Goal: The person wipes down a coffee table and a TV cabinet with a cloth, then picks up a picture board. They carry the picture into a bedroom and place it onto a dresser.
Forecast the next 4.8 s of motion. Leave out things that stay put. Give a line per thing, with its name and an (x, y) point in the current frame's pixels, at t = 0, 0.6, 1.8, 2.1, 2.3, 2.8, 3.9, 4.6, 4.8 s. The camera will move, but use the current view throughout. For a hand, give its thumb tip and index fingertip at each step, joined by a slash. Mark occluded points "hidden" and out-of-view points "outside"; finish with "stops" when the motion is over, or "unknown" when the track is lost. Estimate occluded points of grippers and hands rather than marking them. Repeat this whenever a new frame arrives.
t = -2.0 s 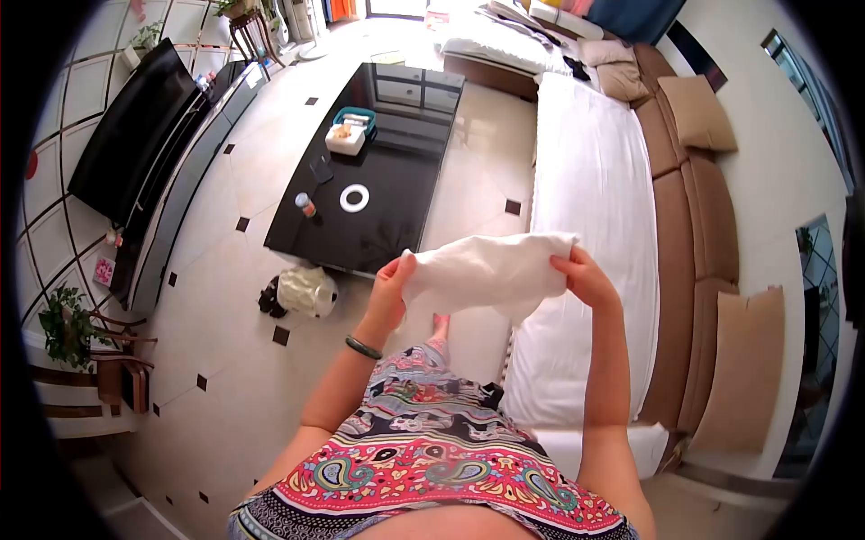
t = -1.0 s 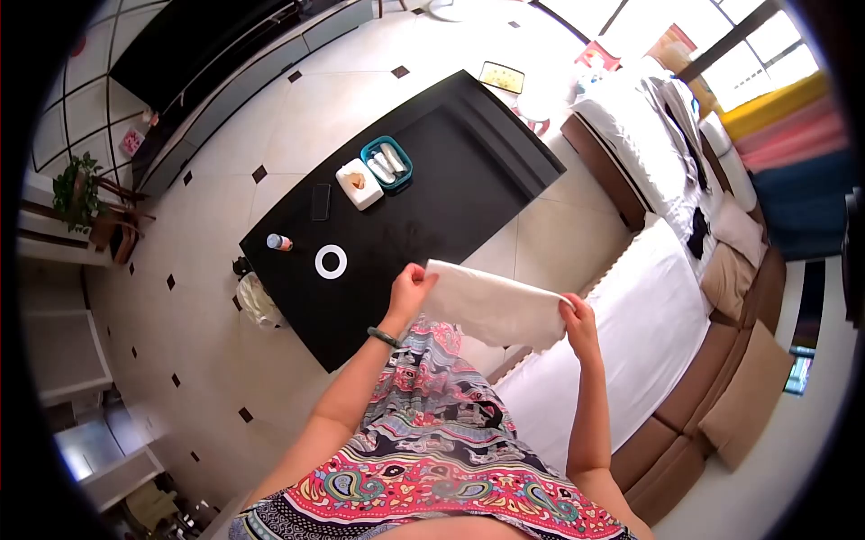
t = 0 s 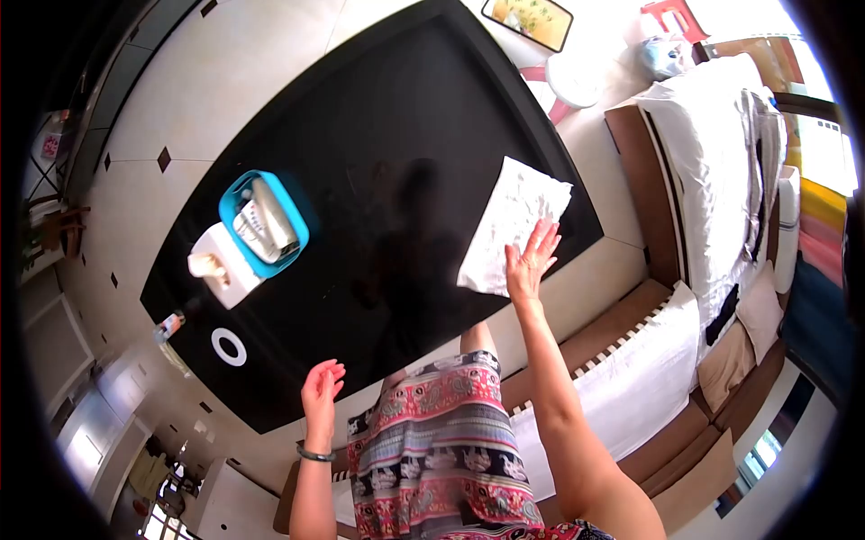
white cloth: (512, 225) (436, 92) (411, 251) (511, 115) (400, 94) (288, 204) (317, 195) (507, 1) outside
teal basket with remotes: (264, 223) (264, 223) (264, 223) (262, 248) (276, 253) (319, 373) (278, 347) (300, 272) (296, 273)
left hand: (328, 370)/(334, 362) (366, 326)/(373, 319) (274, 284)/(288, 281) (292, 284)/(291, 282) (304, 294)/(304, 295) (355, 422)/(353, 421) (329, 407)/(330, 403) (334, 350)/(329, 342) (334, 351)/(332, 344)
right hand: (504, 246)/(539, 220) (402, 91)/(405, 60) (408, 287)/(387, 262) (506, 116)/(501, 84) (389, 78)/(375, 57) (286, 220)/(272, 226) (290, 218)/(281, 196) outside outside

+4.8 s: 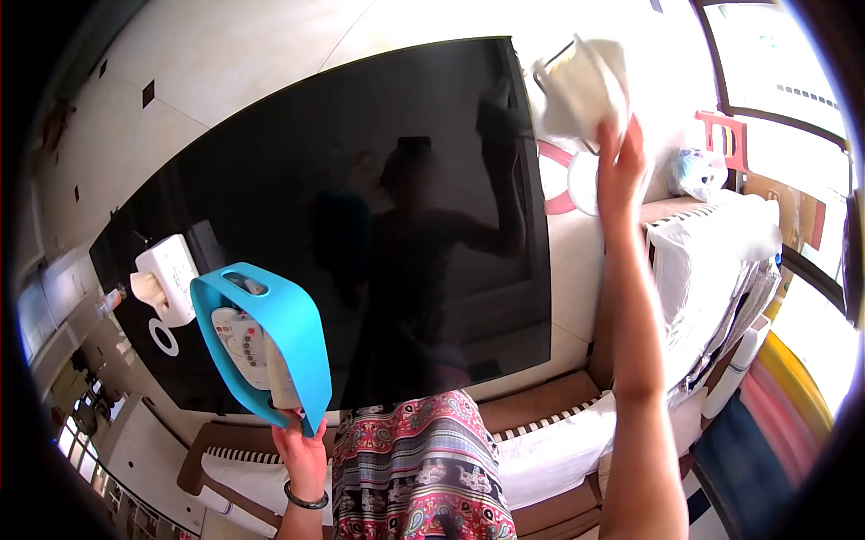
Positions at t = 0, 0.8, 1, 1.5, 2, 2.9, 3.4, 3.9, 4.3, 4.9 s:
white cloth: (585, 90) (260, 143) (228, 184) (566, 249) (327, 345) (453, 293) (312, 285) (577, 283) (306, 305) (324, 201)
teal basket with remotes: (262, 346) (236, 372) (228, 365) (292, 298) (272, 279) (324, 262) (367, 161) (406, 158) (451, 151) (451, 151)
white tissue box: (166, 281) (166, 281) (166, 281) (166, 281) (166, 281) (166, 281) (166, 281) (166, 281) (166, 281) (206, 235)
left hand: (290, 419)/(288, 409) (274, 429)/(270, 417) (266, 426)/(260, 412) (299, 382)/(298, 368) (276, 383)/(272, 365) (322, 352)/(322, 347) (368, 249)/(368, 246) (419, 227)/(418, 225) (268, 300)/(268, 298) (204, 256)/(209, 255)
right hand: (601, 121)/(605, 105) (257, 152)/(254, 120) (237, 205)/(217, 179) (558, 257)/(573, 232) (329, 363)/(314, 342) (457, 315)/(458, 289) (350, 280)/(340, 255) (555, 286)/(579, 272) (332, 330)/(305, 306) (331, 231)/(315, 196)

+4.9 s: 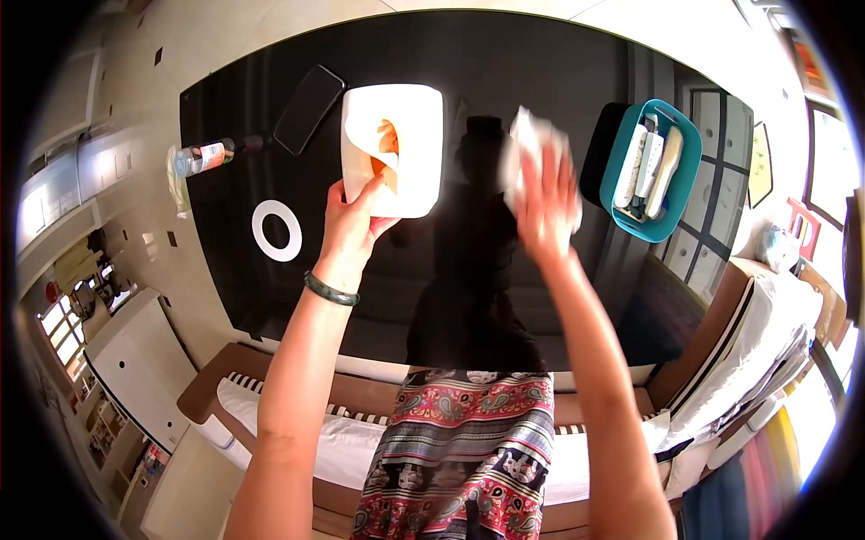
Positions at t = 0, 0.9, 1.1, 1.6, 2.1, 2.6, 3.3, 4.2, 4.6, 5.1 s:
white cloth: (538, 165) (620, 275) (539, 285) (656, 270) (566, 289) (566, 289) (566, 289) (445, 232) (396, 146) (356, 244)
white tissue box: (391, 150) (540, 125) (555, 142) stops
smartphone: (308, 109) (308, 109) (308, 109) (319, 111) (608, 349) (745, 368) hidden hidden hidden hidden
left hand: (379, 173)/(366, 174) (531, 153)/(487, 149) (413, 151)/(372, 111) (320, 109)/(305, 95) (580, 372)/(556, 324) (680, 394)/(678, 375) (563, 402)/(565, 390) (288, 331)/(297, 320) (266, 327)/(274, 315) (268, 309)/(279, 297)
right hand: (526, 195)/(528, 155) (606, 297)/(615, 273) (518, 311)/(530, 284) (633, 282)/(655, 271) (599, 398)/(603, 323) (742, 364)/(745, 354) (599, 358)/(617, 330) (432, 254)/(444, 225) (392, 142)/(406, 131) (348, 222)/(348, 210)

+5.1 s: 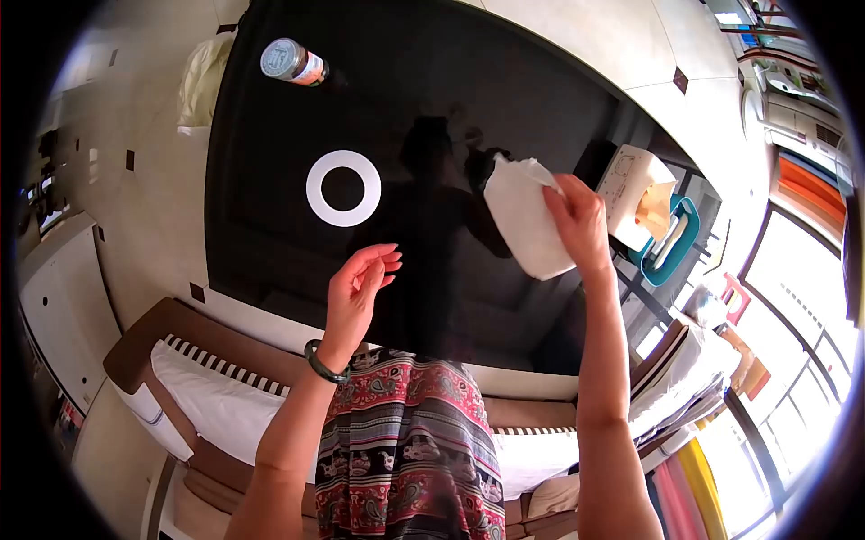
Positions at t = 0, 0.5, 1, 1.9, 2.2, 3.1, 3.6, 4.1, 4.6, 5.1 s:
white cloth: (530, 216) (494, 270) (525, 352) (493, 221) (510, 161) (242, 123) (306, 290) (511, 209) (515, 253) (559, 306)
clear jar with orange label: (293, 63) (293, 63) (293, 63) (293, 63) (293, 63) (184, 282) (202, 310) (360, 194) (604, 116) (610, 160)
left hand: (382, 261)/(394, 248) (474, 300)/(502, 270) (438, 409)/(451, 405) (290, 204)/(285, 181) (330, 82)/(261, 58) (188, 279)/(171, 258) (210, 307)/(192, 287) (395, 210)/(365, 153) (609, 142)/(607, 113) (598, 175)/(596, 112)
right hand: (546, 194)/(545, 182) (519, 315)/(533, 302) (582, 392)/(577, 388) (499, 230)/(547, 209) (498, 157)/(514, 125) (220, 135)/(208, 109) (301, 325)/(287, 310) (502, 220)/(521, 185) (489, 271)/(499, 235) (546, 314)/(561, 301)

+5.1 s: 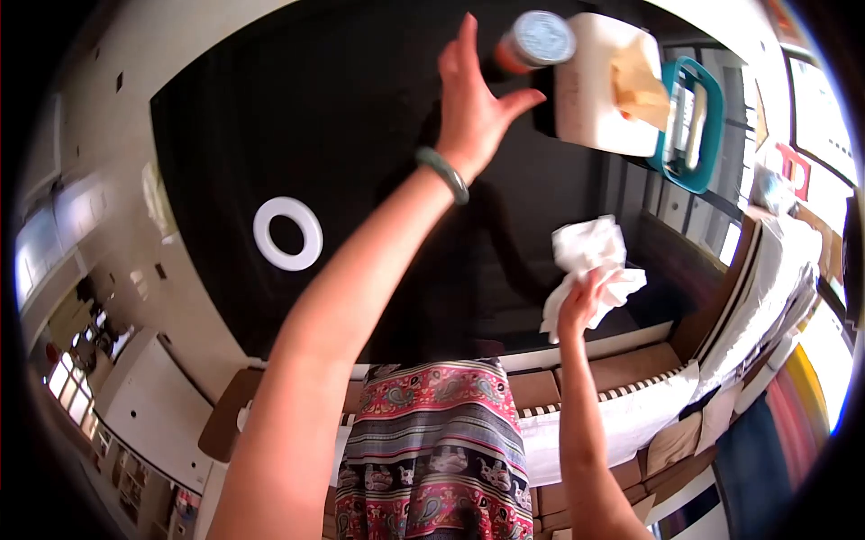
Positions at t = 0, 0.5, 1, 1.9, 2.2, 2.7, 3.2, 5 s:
white cloth: (591, 273) (460, 202) (415, 117) (244, 241) (336, 302) (230, 190) (396, 228) (705, 284)
flat white ring: (288, 234) (295, 237) (266, 272) (214, 379) (210, 391) (226, 399) (238, 358) (517, 69)
left hand: (538, 98)/(473, 22) (314, 275)/(294, 244) (293, 296)/(274, 292) (226, 387)/(222, 384) (225, 402)/(219, 399) (238, 412)/(230, 404) (257, 374)/(245, 364) (496, 333)/(504, 322)
right hand: (581, 285)/(593, 265) (428, 208)/(459, 179) (395, 116)/(395, 77) (242, 253)/(242, 232) (333, 312)/(332, 296) (222, 211)/(209, 179) (384, 231)/(365, 205) (712, 265)/(717, 280)

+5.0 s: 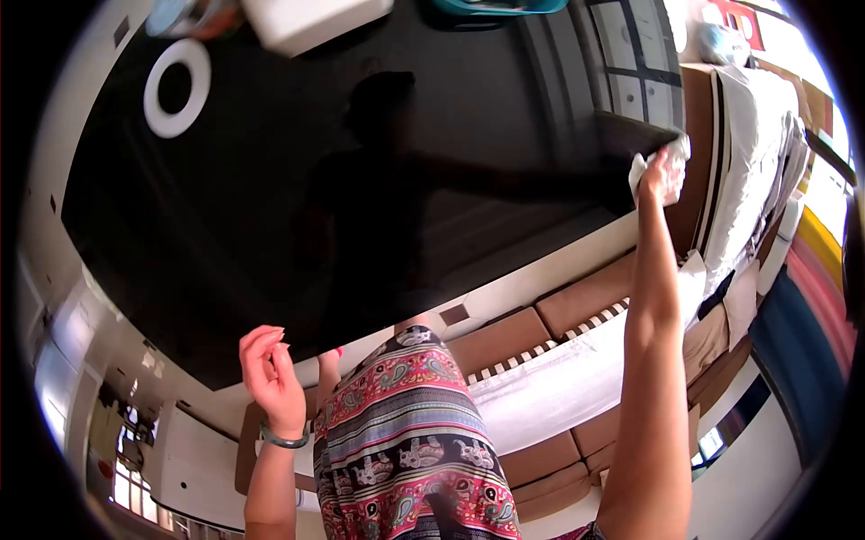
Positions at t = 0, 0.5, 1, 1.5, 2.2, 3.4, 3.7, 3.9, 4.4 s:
white cloth: (660, 173) (348, 331) (226, 409) (264, 342) (375, 267) (582, 36) (628, 182) (575, 240) (246, 420)
left hand: (276, 347)/(275, 335) (220, 453)/(216, 449) (238, 471)/(235, 469) (244, 456)/(242, 454) (267, 414)/(270, 410) (360, 347)/(373, 343) (345, 391)/(350, 389) (308, 425)/(310, 425) (277, 495)/(275, 493)
right hand: (659, 146)/(677, 164) (354, 327)/(380, 327) (230, 410)/(214, 398) (268, 341)/(242, 328) (365, 286)/(350, 250) (571, 30)/(603, 9) (627, 162)/(646, 168) (582, 233)/(572, 231) (239, 416)/(241, 415)

